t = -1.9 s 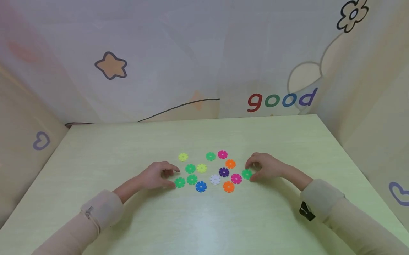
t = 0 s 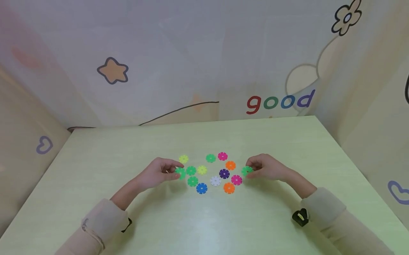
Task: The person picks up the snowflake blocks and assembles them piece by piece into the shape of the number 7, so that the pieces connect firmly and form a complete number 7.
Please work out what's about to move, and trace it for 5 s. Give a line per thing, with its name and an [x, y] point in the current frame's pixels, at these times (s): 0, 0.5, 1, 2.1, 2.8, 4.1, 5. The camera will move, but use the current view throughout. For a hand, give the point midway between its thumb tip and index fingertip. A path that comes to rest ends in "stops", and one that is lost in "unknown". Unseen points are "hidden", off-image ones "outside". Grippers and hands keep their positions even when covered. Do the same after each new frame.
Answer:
green snowflake block: [180, 174] [184, 168] [187, 165] [197, 165] [200, 167] [198, 169] [196, 170]
green snowflake block: [247, 171] [238, 169] [230, 167] [214, 164] [212, 165] [209, 168] [207, 170]
left hand: [186, 169] [189, 165] [191, 161] [201, 161] [204, 163] [203, 165] [200, 166]
right hand: [246, 172] [236, 170] [230, 168] [215, 165] [212, 167] [215, 170] [233, 175]

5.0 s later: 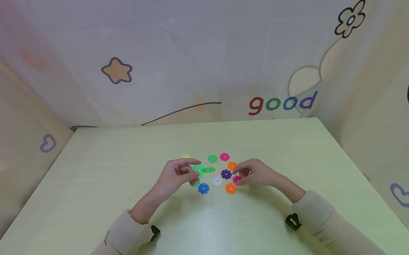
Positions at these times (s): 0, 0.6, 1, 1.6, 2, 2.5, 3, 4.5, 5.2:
pink snowflake block: [237, 181] [237, 181] [237, 181] [241, 180] [239, 179] [238, 170] [235, 168] [225, 168] [222, 170]
right hand: [235, 176] [239, 176] [238, 177] [241, 176] [239, 175] [237, 166] [236, 163] [227, 163] [223, 165]

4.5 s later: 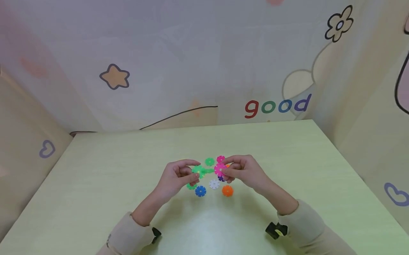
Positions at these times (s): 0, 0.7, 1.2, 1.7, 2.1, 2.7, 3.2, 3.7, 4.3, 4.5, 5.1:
green snowflake block: [198, 171] [197, 172] [197, 172] [195, 173] [195, 172] [195, 171] [192, 171] [187, 172] [183, 172] stops
green snowflake block: [209, 171] [207, 172] [206, 172] [204, 173] [203, 171] [204, 171] [201, 170] [195, 169] [191, 170] stops
pink snowflake block: [220, 169] [217, 171] [216, 171] [214, 172] [212, 171] [213, 171] [211, 172] [205, 169] [201, 169] stops
right hand: [223, 165] [218, 167] [217, 167] [216, 168] [214, 166] [214, 166] [213, 165] [221, 165] [224, 171] stops

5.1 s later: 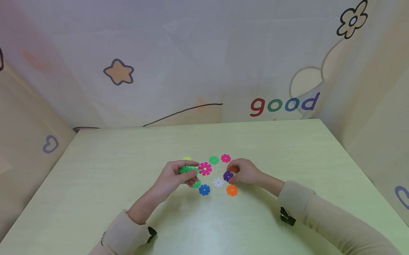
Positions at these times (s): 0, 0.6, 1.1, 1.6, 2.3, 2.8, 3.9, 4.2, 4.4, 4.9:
purple snowflake block: [228, 176] [231, 174] [232, 173] [233, 172] [230, 169] [225, 167] [220, 169] [218, 169] stops
left hand: [201, 166] [203, 169] [205, 169] [207, 170] [206, 171] [207, 170] [208, 169] [209, 169] [209, 171] [209, 166]
right hand: [228, 173] [230, 171] [232, 170] [233, 168] [230, 165] [227, 163] [221, 165] [220, 166] stops

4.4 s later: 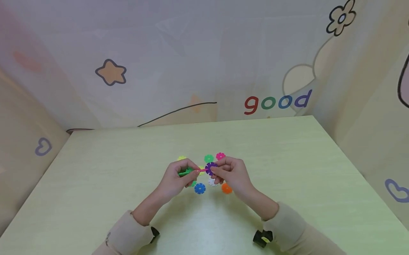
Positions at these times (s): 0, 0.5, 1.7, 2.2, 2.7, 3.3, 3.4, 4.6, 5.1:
right hand: [214, 165] [212, 164] [228, 164] [228, 167] [229, 170] [232, 167] [232, 167] [229, 166] [226, 166]

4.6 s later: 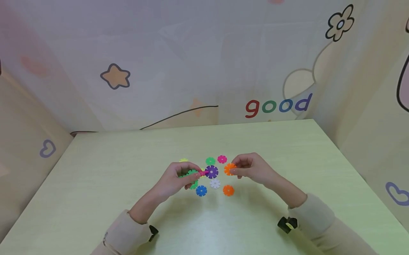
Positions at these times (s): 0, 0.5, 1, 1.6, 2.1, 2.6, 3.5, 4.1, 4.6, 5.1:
green snowflake block: [192, 174] [193, 175] [193, 176] [192, 175] [188, 178] [188, 178] [188, 182] hidden hidden hidden
pink snowflake block: [203, 174] [204, 175] [204, 176] [202, 176] [200, 179] [200, 179] [199, 182] [199, 185] [197, 185] [194, 184]
purple snowflake block: [212, 172] [213, 174] [213, 175] [211, 176] [209, 179] [210, 179] [209, 180] [207, 185] stops
orange snowflake block: [230, 169] [227, 170] [225, 172] [221, 174] [219, 176] [220, 176] [218, 177] [217, 181] [215, 183] [212, 182]
left hand: [204, 172] [205, 173] [205, 174] [207, 173] [209, 175] [209, 175] [206, 180] [208, 181] [207, 185] [204, 184]
right hand: [231, 168] [227, 168] [225, 170] [223, 173] [220, 176] [220, 176] [223, 174] [221, 177] [220, 178] [228, 176]

